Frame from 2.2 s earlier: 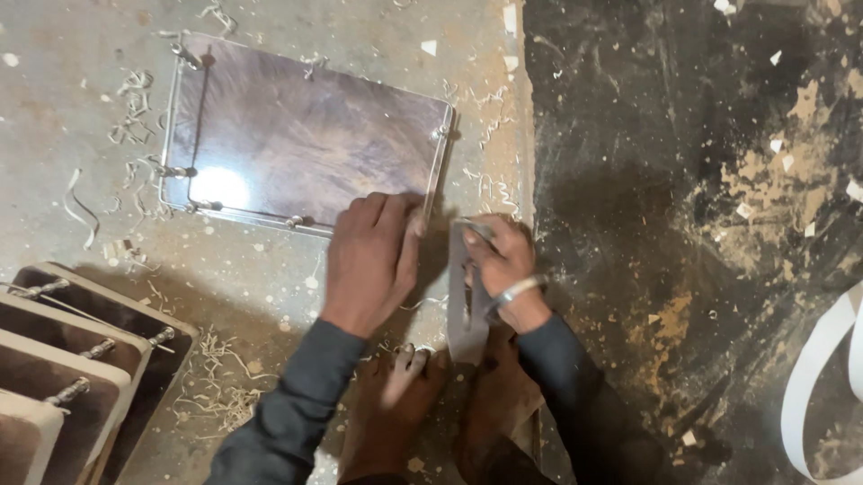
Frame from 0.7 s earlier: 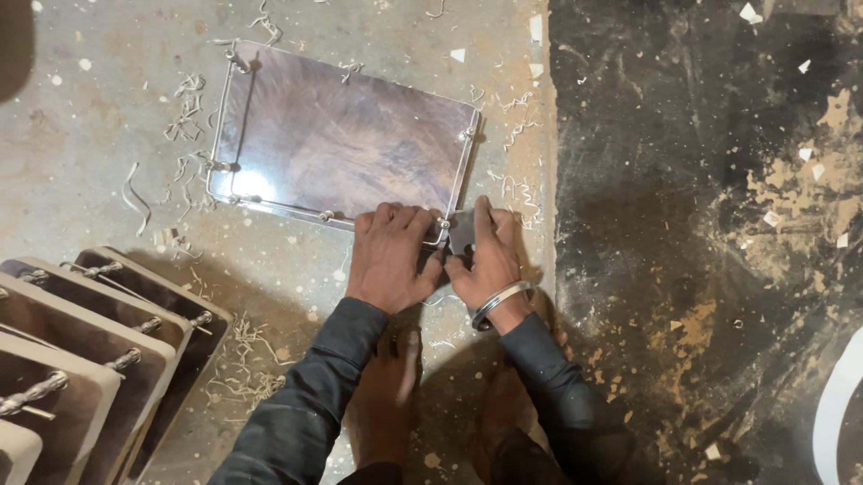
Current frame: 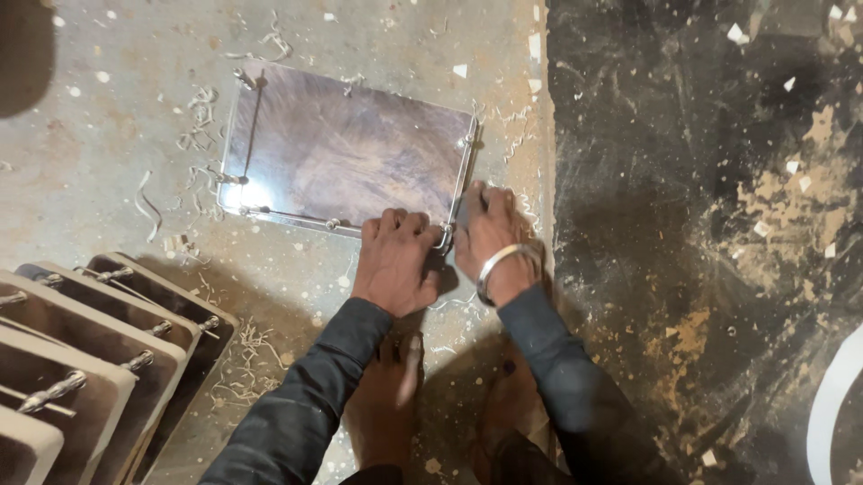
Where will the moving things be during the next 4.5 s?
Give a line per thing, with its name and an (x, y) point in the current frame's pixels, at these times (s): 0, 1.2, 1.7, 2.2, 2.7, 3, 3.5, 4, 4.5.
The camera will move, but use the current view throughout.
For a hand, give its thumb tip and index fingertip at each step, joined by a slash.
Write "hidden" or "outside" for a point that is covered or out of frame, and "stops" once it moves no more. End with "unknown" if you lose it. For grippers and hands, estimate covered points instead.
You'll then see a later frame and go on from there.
purple marbled shelf panel with metal rail: (351, 154) (348, 152) (350, 155) (347, 156) (348, 158) (360, 176) (358, 183) (359, 180) (370, 174)
flat metal scraper blade: (469, 216) (472, 185) (468, 158) (477, 162) (506, 268) (478, 264) (491, 226) (505, 234) (501, 254)
left hand: (428, 280)/(434, 239) (429, 274)/(436, 240) (425, 274)/(437, 237) (431, 273)/(437, 239) (408, 252)/(402, 228) (424, 242)/(435, 209) (445, 246)/(443, 212) (431, 252)/(433, 213) (389, 268)/(389, 239)
right hand: (462, 234)/(482, 184) (464, 205)/(475, 165) (468, 183)/(477, 151) (465, 190)/(486, 143) (478, 280)/(511, 228) (460, 282)/(490, 227) (476, 247)/(492, 194) (498, 252)/(513, 201) (478, 265)/(505, 219)

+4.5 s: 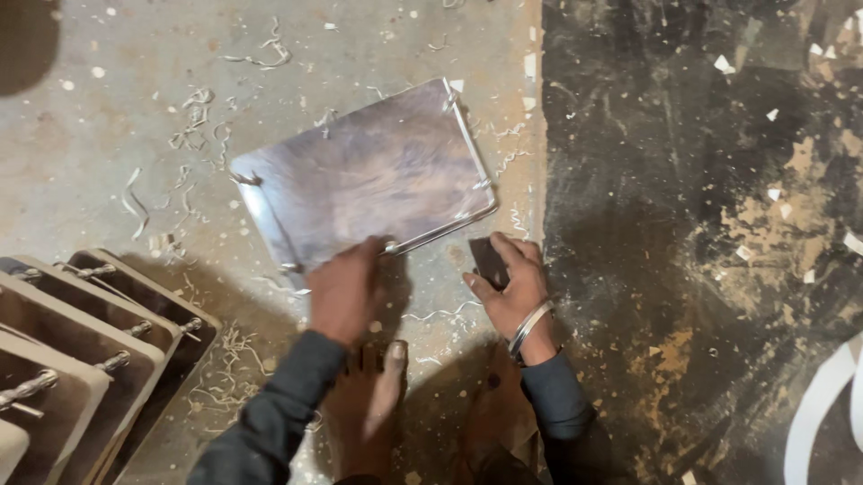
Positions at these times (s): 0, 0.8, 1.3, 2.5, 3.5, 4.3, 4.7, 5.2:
purple marbled shelf panel with metal rail: (364, 182) (410, 164) (410, 162) (411, 165) (422, 148) (421, 148) (420, 152) (381, 150)
flat metal scraper blade: (491, 267) (472, 261) (479, 212) (489, 215) (471, 278) (463, 253) (482, 256) (476, 280)
left hand: (379, 276)/(381, 247) (426, 277)/(420, 257) (422, 291)/(421, 257) (421, 295)/(418, 248) (445, 286)/(434, 258) (446, 287)/(435, 268) (415, 282)/(392, 245) (421, 262)/(408, 259)
right hand: (468, 277)/(496, 232) (455, 252)/(492, 211) (470, 224)/(498, 190) (482, 220)/(500, 191) (464, 280)/(483, 250) (463, 257)/(479, 222) (475, 260)/(495, 226) (475, 286)/(490, 248)

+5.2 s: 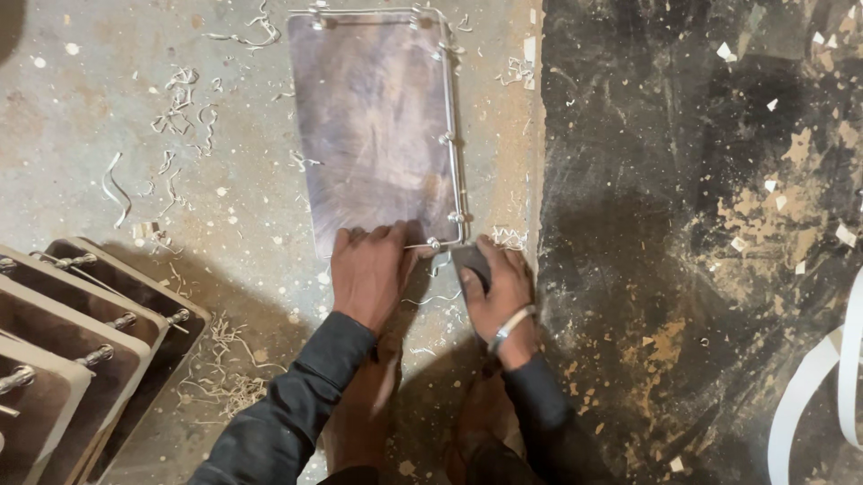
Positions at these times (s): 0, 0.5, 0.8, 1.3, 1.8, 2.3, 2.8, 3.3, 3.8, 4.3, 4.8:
purple marbled shelf panel with metal rail: (376, 135) (369, 139) (365, 137) (362, 136) (362, 135) (368, 136) (335, 144) hidden hidden hidden hidden
flat metal scraper blade: (472, 269) (464, 252) (459, 254) (483, 238) (475, 199) (491, 269) (491, 260) (661, 174) hidden outside outside
left hand: (417, 251)/(404, 247) (417, 253)/(403, 239) (417, 245)/(401, 231) (426, 249)/(401, 236) (427, 258)/(401, 238) (435, 255)/(409, 237) (428, 230)/(425, 209) outside unknown
right hand: (471, 275)/(486, 237) (463, 257)/(473, 213) (460, 262)/(465, 219) (478, 237)/(491, 202) (473, 198)/(486, 165) (479, 227)/(494, 196) (454, 227)/(448, 179) (529, 63)/outside unknown

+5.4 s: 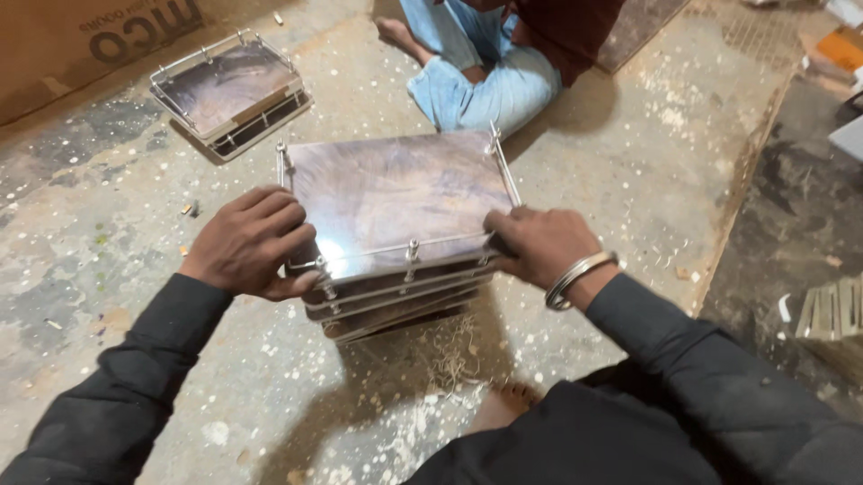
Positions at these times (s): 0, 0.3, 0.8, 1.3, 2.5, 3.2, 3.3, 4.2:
purple marbled shelf panel with metal rail: (395, 199) (685, 226) stops
flat metal scraper blade: (498, 242) (556, 220) (735, 304) (718, 393) (648, 427) (654, 434) (653, 430) (664, 430)
left hand: (319, 270)/(298, 234) (334, 279)/(312, 232) (709, 292)/(696, 266) (685, 355)/(726, 341) (656, 420)/(742, 421) (656, 401)/(675, 400) (657, 397)/(673, 395) (669, 399)/(683, 394)
right hand: (492, 262)/(496, 225) (521, 245)/(538, 189) (697, 314)/(722, 257) (689, 406)/(726, 374) (652, 452)/(656, 431) (658, 461)/(655, 417) (658, 460)/(653, 414) (661, 455)/(657, 402)

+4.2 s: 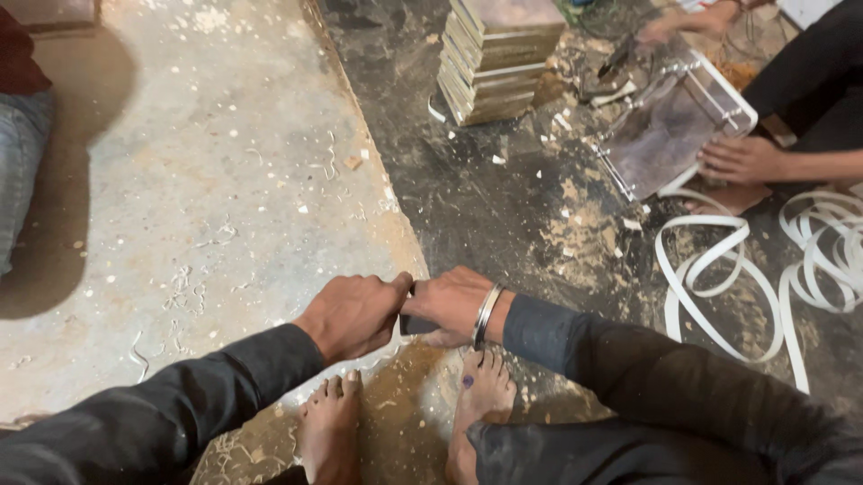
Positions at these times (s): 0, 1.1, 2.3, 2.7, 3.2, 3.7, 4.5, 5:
right hand: (433, 341)/(395, 307) (438, 338)/(406, 303) (440, 338)/(417, 304) (438, 342)/(413, 307) (435, 344)/(416, 309) (436, 346)/(413, 310) (437, 346)/(407, 312) (439, 343)/(418, 308)

